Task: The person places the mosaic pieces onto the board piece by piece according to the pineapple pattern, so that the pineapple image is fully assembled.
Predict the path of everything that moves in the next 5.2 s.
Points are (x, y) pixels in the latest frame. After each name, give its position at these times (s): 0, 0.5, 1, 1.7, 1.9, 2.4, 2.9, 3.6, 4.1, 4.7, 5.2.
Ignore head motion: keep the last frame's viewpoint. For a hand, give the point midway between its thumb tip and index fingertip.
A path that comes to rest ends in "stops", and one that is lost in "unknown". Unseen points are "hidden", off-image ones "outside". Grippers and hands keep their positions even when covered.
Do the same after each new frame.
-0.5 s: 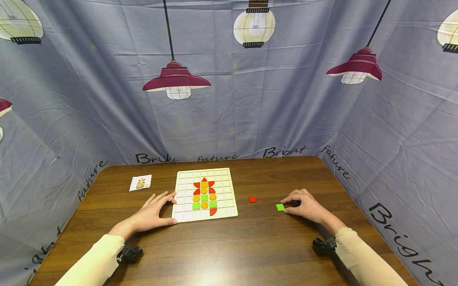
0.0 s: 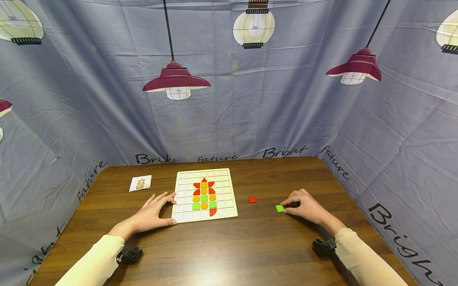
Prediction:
green square mosaic piece: (280, 208) (278, 208) (267, 207) (224, 204) (213, 208) (205, 212) stops
right hand: (286, 209) (286, 211) (275, 209) (233, 205) (221, 209) (213, 213) (213, 213) (215, 209) (236, 197) (255, 198) (254, 202)

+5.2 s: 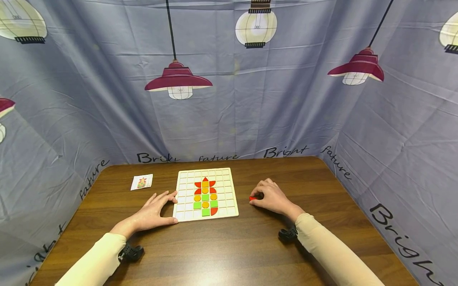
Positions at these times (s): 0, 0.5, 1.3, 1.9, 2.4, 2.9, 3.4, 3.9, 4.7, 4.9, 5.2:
red quarter-circle mosaic piece: (253, 198) (253, 199) (255, 198) (256, 199) (255, 198) (255, 198) (254, 198) (225, 200) (197, 211) stops
right hand: (255, 201) (258, 200) (256, 201) (259, 200) (258, 200) (261, 201) (260, 200) (232, 203) (205, 213) stops

